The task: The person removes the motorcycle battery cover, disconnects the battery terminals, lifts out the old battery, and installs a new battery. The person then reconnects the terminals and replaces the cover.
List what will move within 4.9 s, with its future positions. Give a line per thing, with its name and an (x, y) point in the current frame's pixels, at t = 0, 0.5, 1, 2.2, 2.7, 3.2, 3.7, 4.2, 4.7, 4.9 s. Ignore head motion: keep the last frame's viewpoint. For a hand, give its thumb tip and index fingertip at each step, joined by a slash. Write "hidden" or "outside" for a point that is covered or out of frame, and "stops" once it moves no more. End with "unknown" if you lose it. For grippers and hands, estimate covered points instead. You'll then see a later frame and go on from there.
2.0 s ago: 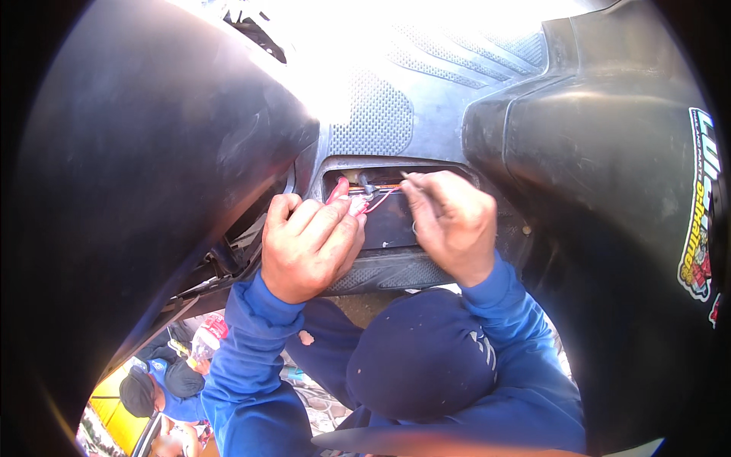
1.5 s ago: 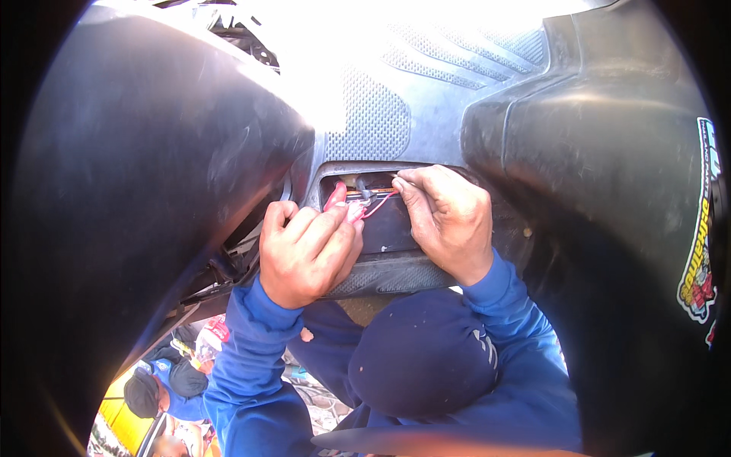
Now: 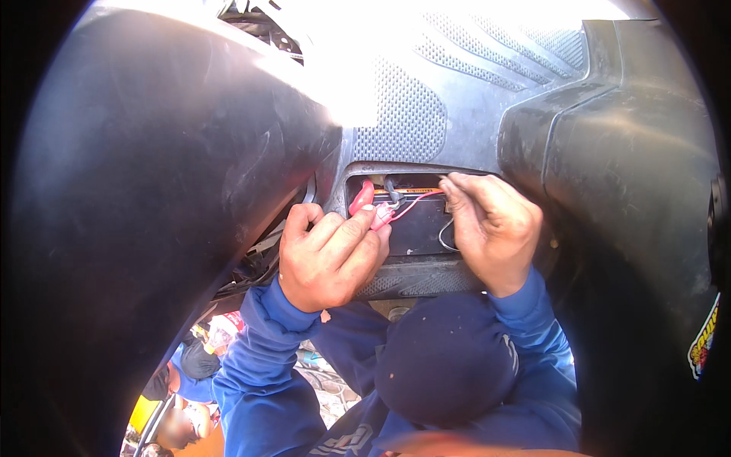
thin wooden stick: (447, 179) (494, 191) (497, 191) hidden hidden (459, 166) (444, 167) (475, 177) (494, 185) (496, 193)
red wired connector block: (382, 216) (380, 214) (376, 214) (375, 206) (372, 201) (372, 199) (370, 198) (370, 201) (370, 203) (366, 196)
left hand: (373, 228)/(368, 235) (371, 226)/(369, 234) (365, 224)/(363, 233) (368, 219)/(361, 226) (365, 215)/(362, 220) (364, 211)/(360, 218) stops
right hand: (449, 187)/(452, 181) (492, 199)/(499, 192) (495, 201)/(500, 191) (448, 171)/(450, 161) (432, 184)/(437, 182) (461, 170)/(465, 167) (449, 175)/(454, 168) (476, 188)/(482, 184) (498, 195)/(502, 188) (501, 194)/(505, 189)

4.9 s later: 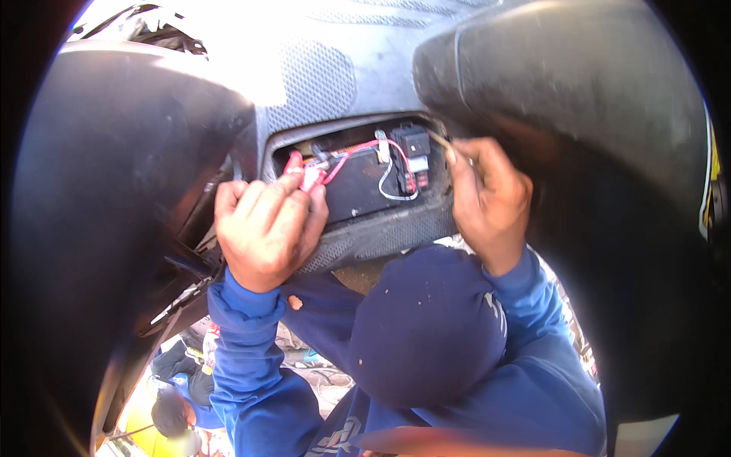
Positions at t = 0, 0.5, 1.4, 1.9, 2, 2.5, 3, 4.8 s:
thin wooden stick: (445, 144) (443, 156) (440, 175) (434, 187) (430, 195) (426, 196) (438, 188) (426, 192)
red wired connector block: (311, 177) (306, 158) (311, 164) stops
left hand: (312, 191)/(303, 198) (305, 166)/(295, 175) (303, 175)/(304, 166) stops
right hand: (451, 144)/(454, 137) (424, 132)/(432, 131) (445, 181)/(447, 182) (441, 197)/(445, 201) (439, 201)/(444, 204) (437, 203)/(441, 206) (442, 197)/(448, 202) (423, 203)/(433, 204)

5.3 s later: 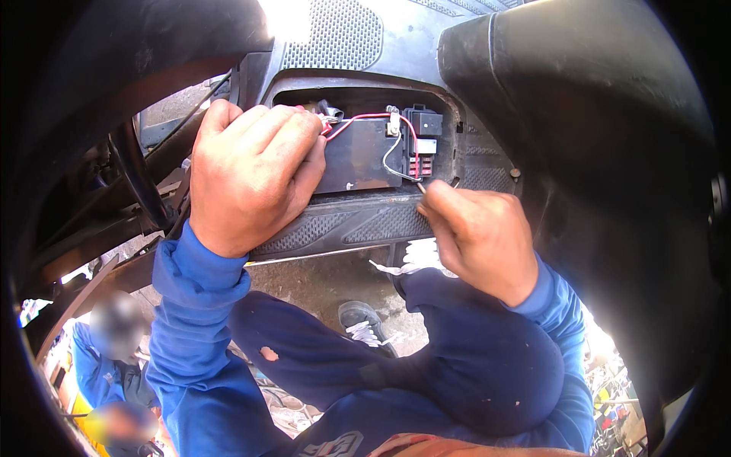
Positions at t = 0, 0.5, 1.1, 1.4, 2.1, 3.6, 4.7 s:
red wired connector block: (323, 125) (323, 122) (325, 120) hidden hidden hidden (323, 108)
left hand: (307, 140)/(312, 129) (307, 137)/(312, 126) (310, 130)/(313, 120) (310, 135)/(316, 120) (315, 122)/(317, 114) (333, 127)/(328, 120) (313, 118)/(305, 117)
right hand: (432, 212)/(437, 211) (396, 211)/(404, 207) (368, 207)/(390, 209) (330, 207)/(352, 209) (330, 196)/(354, 202) (334, 210)/(350, 210) (384, 194)/(406, 198)

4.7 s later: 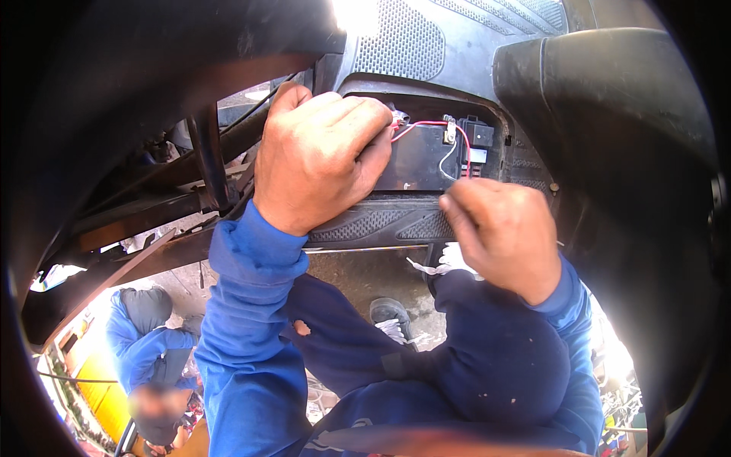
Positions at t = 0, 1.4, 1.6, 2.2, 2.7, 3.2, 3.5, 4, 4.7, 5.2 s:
thin wooden stick: hidden (396, 218) (413, 229) hidden hidden hidden hidden hidden (408, 214) hidden
left hand: (385, 129)/(379, 127) (385, 124)/(397, 117) (373, 104)/(395, 91) (364, 112)/(395, 100) (352, 121)/(386, 106) (348, 124)/(387, 103) (348, 133)/(387, 112) (349, 146)/(373, 126) stops
right hand: (443, 206)/(462, 211) (412, 235)/(417, 232) (433, 245)/(431, 231) (380, 195)/(379, 192) (382, 221)/(376, 213) (381, 219)/(381, 212) (388, 225)/(384, 213) (398, 237)/(389, 217) (440, 229)/(425, 213) (422, 227)/(424, 218)

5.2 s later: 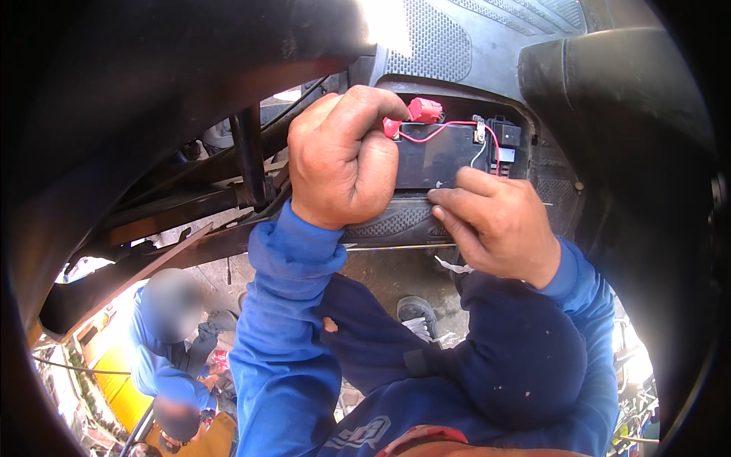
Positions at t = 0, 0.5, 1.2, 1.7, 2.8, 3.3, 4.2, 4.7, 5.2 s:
thin wooden stick: hidden hidden hidden (486, 199) (489, 196) (469, 190) hidden hidden (514, 238)
left hand: (371, 137)/(397, 115) (373, 131)/(395, 110) (369, 126)/(394, 108) (364, 131)/(395, 112) (362, 128)/(398, 104) (367, 126)/(400, 105) (376, 127)/(402, 108) (357, 110)/(386, 91) (355, 81)/(363, 67)
right hand: (445, 213)/(447, 204) (435, 211)/(439, 205) (405, 209)/(397, 196) (496, 214)/(490, 198) (501, 212)/(500, 199) (468, 209)/(470, 198) (422, 213)/(429, 207) (403, 203)/(410, 198) (537, 270)/(538, 254)

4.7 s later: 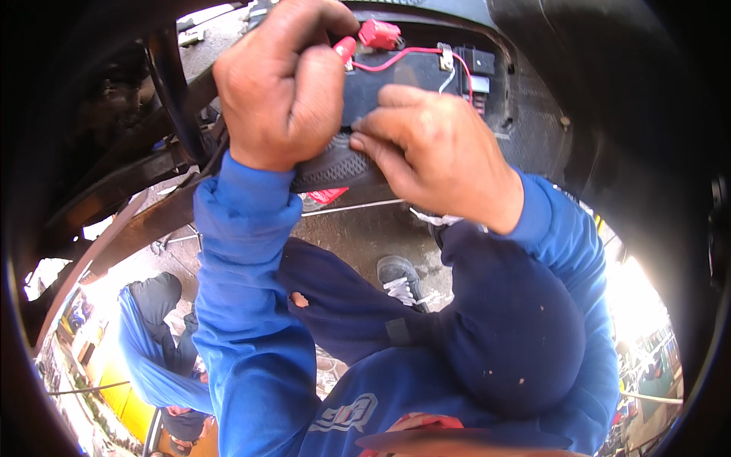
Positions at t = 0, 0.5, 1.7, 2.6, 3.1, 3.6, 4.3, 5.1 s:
thin wooden stick: hidden (500, 178) hidden (506, 240) hidden hidden hidden hidden
blue-handled screwdriver: hidden hidden (551, 207) (520, 225) (520, 225) hidden hidden hidden
left hand: (299, 42)/(331, 19) (295, 14)/(306, 1) (361, 43)/(384, 7) (333, 41)/(348, 3) (362, 56)/(378, 18) (387, 30)/(384, 13) (389, 28)/(387, 16) (398, 27)/(398, 18)
right hand: (365, 147)/(372, 141) (528, 217)/(529, 197) (546, 216)/(557, 202) (540, 224)/(548, 215) (537, 220)/(555, 206) (520, 154)/(540, 140) (493, 124)/(527, 102) (500, 150)/(540, 131)

